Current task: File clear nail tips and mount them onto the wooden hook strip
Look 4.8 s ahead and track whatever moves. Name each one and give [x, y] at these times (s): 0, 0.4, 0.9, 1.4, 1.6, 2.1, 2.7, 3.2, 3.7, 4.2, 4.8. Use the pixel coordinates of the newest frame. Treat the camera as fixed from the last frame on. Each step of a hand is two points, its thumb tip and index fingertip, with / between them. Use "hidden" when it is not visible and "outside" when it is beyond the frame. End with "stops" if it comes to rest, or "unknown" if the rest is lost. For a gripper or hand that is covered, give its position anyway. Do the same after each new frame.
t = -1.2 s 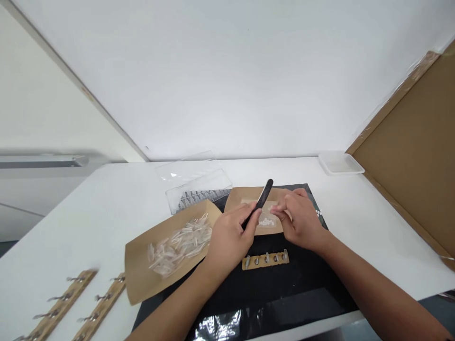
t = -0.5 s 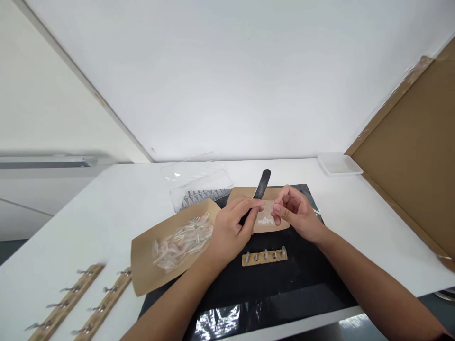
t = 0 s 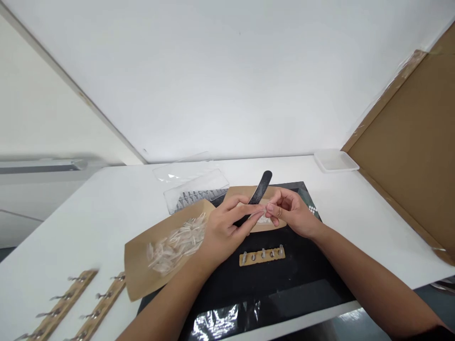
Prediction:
black nail file: [255, 198] [251, 196] [257, 201] [251, 198] [251, 200] [258, 208] [257, 206] [253, 206] [254, 205] [253, 212] [253, 205]
clear nail tip: [266, 209] [260, 207] [263, 211] [266, 205] [267, 207] [265, 206] [264, 206] [262, 200] [262, 200] [261, 206] [261, 202]
left hand: [259, 212]/[264, 209] [254, 208]/[258, 209] [263, 208]/[261, 214] [259, 207]/[264, 205] [256, 206]/[254, 185] [262, 211]/[268, 209] [259, 212]/[267, 210] [256, 211]/[263, 222] [256, 210]/[260, 228] stops
right hand: [267, 209]/[272, 209] [262, 210]/[265, 207] [266, 210]/[263, 207] [268, 209]/[270, 209] [270, 206]/[268, 200] [271, 206]/[269, 214] [269, 205]/[270, 216] [267, 201]/[269, 214] [267, 197]/[269, 209] stops

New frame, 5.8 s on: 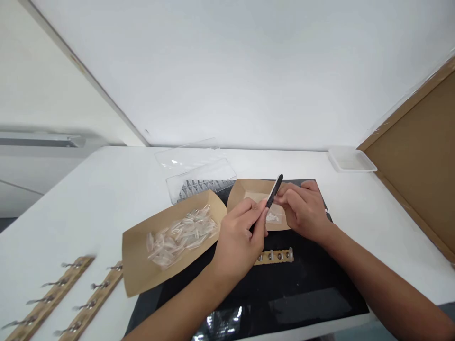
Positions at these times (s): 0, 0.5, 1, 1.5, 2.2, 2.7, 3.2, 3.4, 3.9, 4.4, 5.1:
black nail file: [267, 205] [255, 193] [201, 218] [191, 234] [179, 249] stops
clear nail tip: [274, 199] [283, 207] [281, 216] [269, 240] [279, 234] [274, 234] [273, 241] [273, 242] [263, 240] [259, 239] [267, 255]
left hand: [268, 209]/[272, 229] [255, 197]/[258, 190] [200, 226]/[203, 207] [205, 227]/[200, 236] [282, 231]/[279, 230] [279, 233]/[271, 235] [279, 236]/[252, 229] [278, 236]/[252, 232] [260, 240]/[257, 245] [256, 238]/[252, 245] [267, 256]/[260, 261]
right hand: [284, 195]/[284, 206] [288, 203]/[291, 207] [282, 216]/[287, 214] [270, 241]/[277, 235] [280, 235]/[283, 241] [263, 247]/[273, 228] [267, 264]/[267, 235] [270, 259]/[270, 235] [258, 274]/[266, 252] [257, 275]/[263, 252] [281, 273]/[284, 252]

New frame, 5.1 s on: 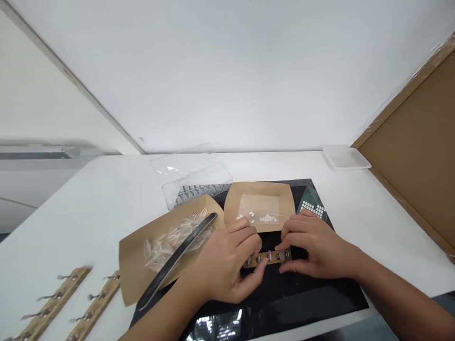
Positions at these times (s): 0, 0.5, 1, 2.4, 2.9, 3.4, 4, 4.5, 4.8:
clear nail tip: [264, 256] [277, 255] [277, 256] [282, 252] [283, 253] [283, 253] hidden hidden hidden
left hand: [263, 257]/[257, 262] [272, 267]/[275, 267] [273, 265]/[276, 266] [285, 256]/[279, 261] [285, 256]/[275, 264] [284, 257]/[275, 265] [282, 258]/[281, 257] [279, 261]/[283, 260] [279, 261]/[285, 258]
right hand: [279, 273]/[281, 252] [277, 268]/[280, 250] [277, 269]/[280, 251] [291, 250]/[303, 242] [293, 253]/[307, 245] [293, 239]/[301, 235] [290, 235]/[294, 229] stops

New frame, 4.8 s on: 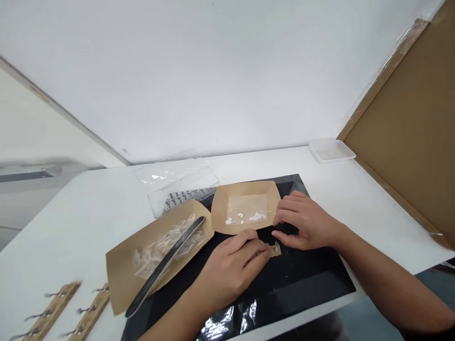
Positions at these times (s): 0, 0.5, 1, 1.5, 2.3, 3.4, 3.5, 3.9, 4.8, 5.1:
black nail file: [165, 261] [165, 261] [165, 257] [166, 251] [129, 283] [129, 283] [129, 283] [166, 253] [168, 244] [224, 216]
clear nail tip: hidden hidden hidden hidden [188, 204] [261, 230] [261, 229] [271, 212] stops
left hand: [267, 257]/[272, 254] [272, 259]/[270, 256] [195, 215]/[209, 201] [177, 222]/[180, 230] [191, 208]/[191, 212] [256, 236]/[262, 230] [257, 238]/[263, 229] [195, 215]/[186, 207] [179, 228]/[177, 229] [232, 198]/[235, 193]
right hand: [276, 233]/[280, 228] [277, 249]/[277, 233] [286, 211]/[269, 208] [281, 226]/[267, 211] [277, 225]/[266, 215] [261, 230]/[259, 229] [264, 228]/[261, 229] [273, 211]/[273, 211] stops

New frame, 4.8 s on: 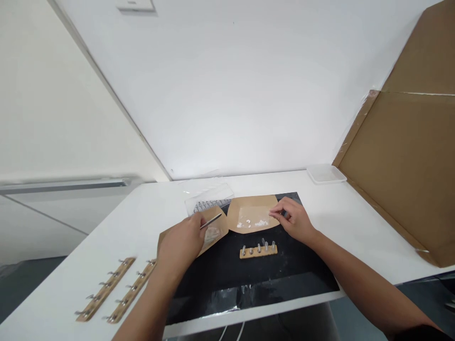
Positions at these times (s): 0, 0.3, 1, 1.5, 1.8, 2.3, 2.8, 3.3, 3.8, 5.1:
black nail file: [202, 227] [239, 204] [246, 207] [245, 208] [246, 211] [246, 207] stops
clear nail tip: [270, 213] [271, 213] [267, 209] [264, 211] [265, 207] [265, 206] [263, 208] [264, 207] [264, 205] [260, 206]
left hand: [205, 223]/[202, 225] [243, 202]/[245, 200] [259, 216]/[265, 211] [258, 215]/[264, 212] [260, 216]/[263, 226] [259, 216]/[264, 218] [257, 215]/[258, 230] [257, 215]/[261, 226] [257, 214]/[260, 227] [255, 213]/[255, 233]
right hand: [272, 212]/[271, 214] [272, 212]/[272, 215] [269, 209]/[269, 212] [266, 211]/[267, 216] [270, 205]/[271, 211] [268, 207]/[269, 213] [266, 207]/[266, 211] [267, 205]/[265, 205] [266, 204]/[268, 213] [264, 204]/[267, 213]

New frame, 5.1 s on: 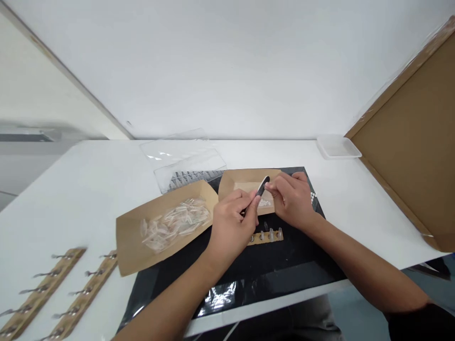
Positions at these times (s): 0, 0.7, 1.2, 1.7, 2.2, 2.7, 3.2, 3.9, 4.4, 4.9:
clear nail tip: [266, 187] [265, 189] [266, 188] [263, 191] [262, 196] [262, 193] [263, 190] [261, 191] [269, 198] [267, 200]
left hand: [261, 196]/[259, 222] [261, 197]/[260, 221] [260, 198]/[260, 223] [259, 197]/[259, 223] [259, 197]/[259, 223] [259, 197]/[260, 222] [259, 198]/[260, 223] [260, 197]/[259, 223] [258, 195]/[267, 190] [259, 198]/[268, 196]
right hand: [271, 183]/[276, 196] [271, 184]/[275, 197] [272, 181]/[276, 194] [271, 183]/[275, 196] [271, 185]/[274, 198] [270, 184]/[274, 197] [269, 182]/[274, 195] [269, 186]/[272, 198] [267, 197]/[273, 200] [270, 200]/[279, 198]

